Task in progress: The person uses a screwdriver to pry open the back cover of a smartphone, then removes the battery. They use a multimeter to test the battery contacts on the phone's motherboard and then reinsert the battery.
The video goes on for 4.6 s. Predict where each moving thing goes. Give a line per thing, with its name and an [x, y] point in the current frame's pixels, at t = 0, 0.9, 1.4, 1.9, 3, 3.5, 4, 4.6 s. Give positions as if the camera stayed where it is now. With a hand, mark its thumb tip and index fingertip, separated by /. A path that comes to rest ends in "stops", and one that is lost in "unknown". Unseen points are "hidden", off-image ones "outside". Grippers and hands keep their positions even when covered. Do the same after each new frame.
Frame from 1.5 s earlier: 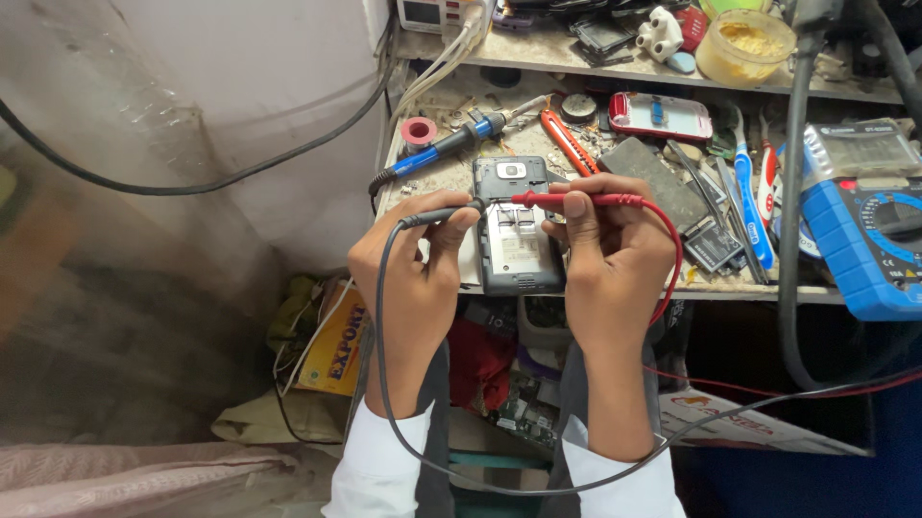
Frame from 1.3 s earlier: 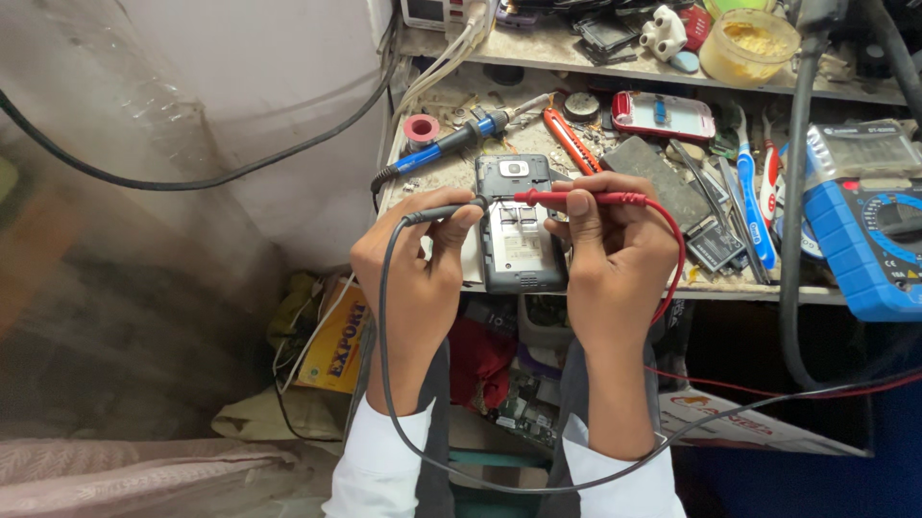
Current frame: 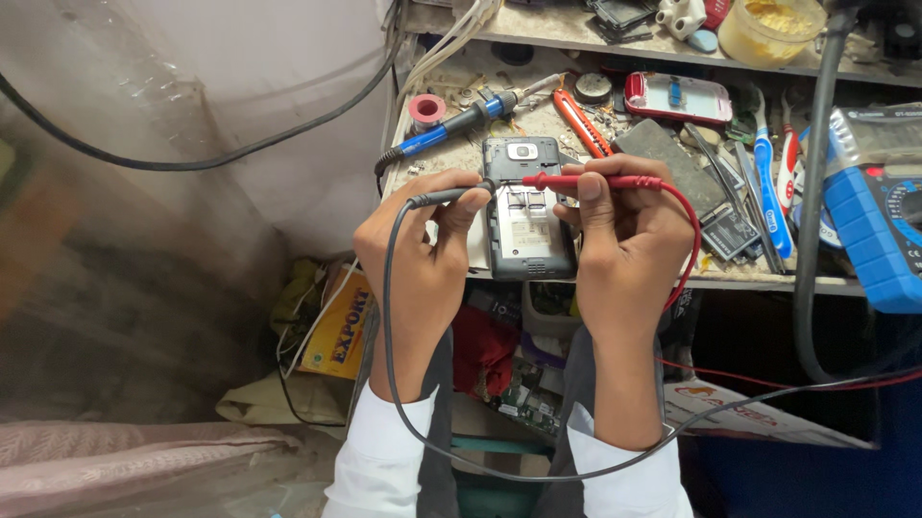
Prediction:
red multimeter probe: [585, 181] [587, 181] [589, 179] [610, 182] [609, 166] [591, 172] stops
black multimeter probe: [451, 194] [451, 194] [451, 193] [459, 185] [451, 173] [449, 184] stops
right hand: [586, 170]/[589, 172] [592, 167]/[592, 167] [595, 168]/[596, 169] [617, 167]/[608, 171] [616, 151]/[606, 153] [597, 156]/[596, 161] [593, 160]/[596, 162] [591, 161]/[592, 162]

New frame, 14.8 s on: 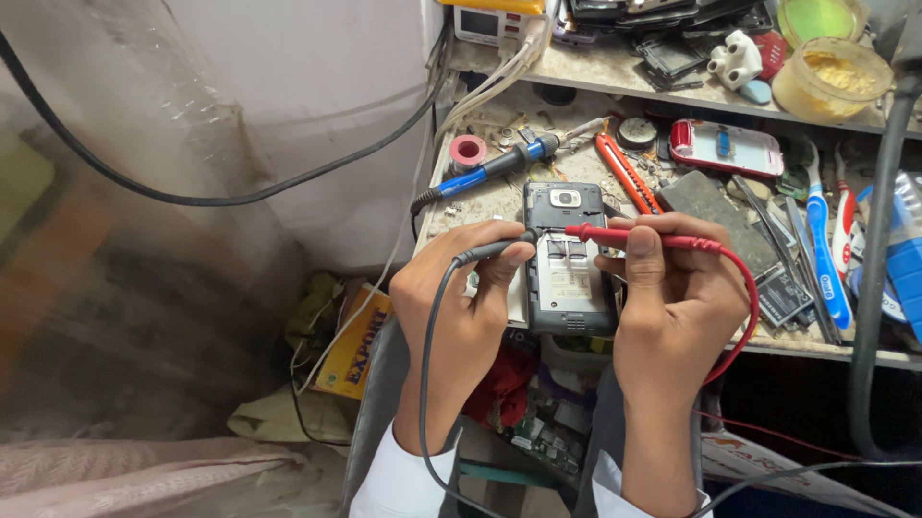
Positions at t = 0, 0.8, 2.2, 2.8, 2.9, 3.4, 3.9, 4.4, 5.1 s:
right hand: [639, 224]/[642, 223] [641, 219]/[640, 218] [636, 223]/[637, 223] [636, 223]/[636, 221] [633, 223]/[636, 222] [634, 222]/[635, 220] [658, 222]/[655, 216] [642, 222]/[643, 217] [638, 221]/[640, 219]

